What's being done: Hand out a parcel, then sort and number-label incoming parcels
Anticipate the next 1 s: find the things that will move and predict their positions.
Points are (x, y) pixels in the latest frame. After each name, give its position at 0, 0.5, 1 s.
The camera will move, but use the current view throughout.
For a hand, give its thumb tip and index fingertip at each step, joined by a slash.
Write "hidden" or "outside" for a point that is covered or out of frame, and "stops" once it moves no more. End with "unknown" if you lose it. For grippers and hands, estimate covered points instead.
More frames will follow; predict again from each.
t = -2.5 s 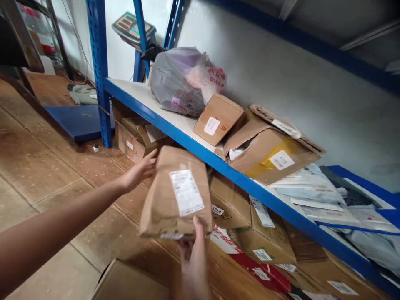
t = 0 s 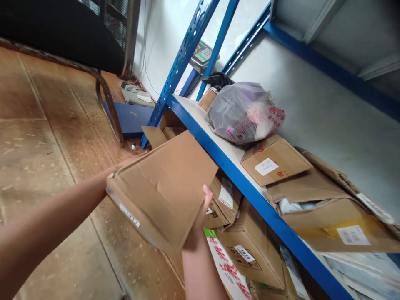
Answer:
plain flat cardboard box with number sticker: (164, 187) (179, 174) (191, 175)
right hand: (198, 183)/(188, 181) (210, 176)/(197, 166) (214, 186)/(197, 178)

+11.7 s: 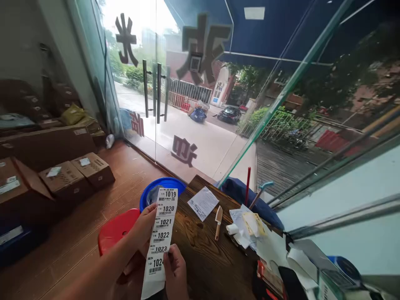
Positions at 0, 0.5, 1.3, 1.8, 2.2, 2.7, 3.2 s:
strip of white number labels: (160, 240) outside outside outside outside outside outside
white number sticker 1019: (168, 195) outside outside outside outside (9, 249) (31, 245)
left hand: (166, 206)/(169, 207) outside/(12, 247) outside outside outside outside outside
right hand: (165, 253)/(159, 255) (28, 281)/(48, 256) outside outside outside (10, 247)/(11, 249) (25, 248)/(32, 249)

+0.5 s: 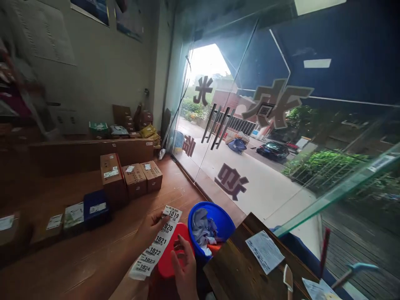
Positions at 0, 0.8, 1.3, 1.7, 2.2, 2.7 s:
strip of white number labels: (156, 243) (82, 227) (81, 200) (61, 206) (59, 222) (71, 236)
white number sticker 1019: (172, 214) (96, 218) (86, 200) (68, 201) (99, 216) (106, 220)
left hand: (173, 216)/(171, 221) (91, 216)/(87, 230) (84, 197)/(83, 210) (65, 199)/(67, 210) (66, 211)/(64, 221) (73, 227)/(72, 234)
right hand: (172, 250)/(174, 237) (97, 220)/(100, 222) (89, 198)/(90, 200) (69, 198)/(73, 204) (100, 215)/(100, 217) (103, 220)/(105, 223)

